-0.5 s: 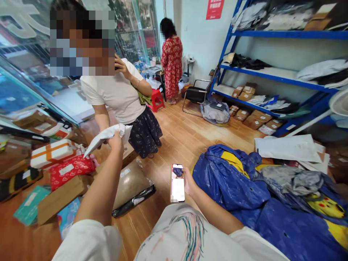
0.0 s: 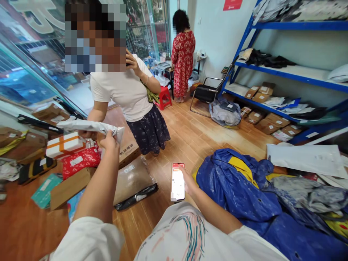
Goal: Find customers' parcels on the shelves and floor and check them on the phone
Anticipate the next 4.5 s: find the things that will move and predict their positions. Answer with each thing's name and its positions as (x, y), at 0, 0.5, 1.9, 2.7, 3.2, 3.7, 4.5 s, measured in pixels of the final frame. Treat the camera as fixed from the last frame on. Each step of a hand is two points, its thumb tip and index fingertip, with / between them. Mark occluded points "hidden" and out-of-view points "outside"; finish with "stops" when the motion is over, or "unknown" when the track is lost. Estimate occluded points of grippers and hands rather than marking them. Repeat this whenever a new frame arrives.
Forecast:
smartphone: (176, 186) (169, 180) (138, 204) outside outside outside hidden
flat white plastic mailer: (91, 128) (125, 134) (79, 119) (79, 119) (79, 119) hidden hidden
left hand: (112, 131)/(109, 131) (133, 130)/(133, 132) (140, 224)/(130, 195) outside outside unknown

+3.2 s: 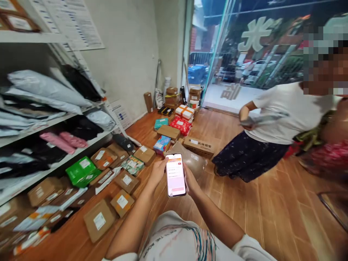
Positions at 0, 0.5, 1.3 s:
smartphone: (176, 175) (157, 206) outside
left hand: (170, 158)/(173, 164) (140, 191)/(147, 197) outside
right hand: (182, 162)/(172, 162) (156, 189)/(149, 196) outside

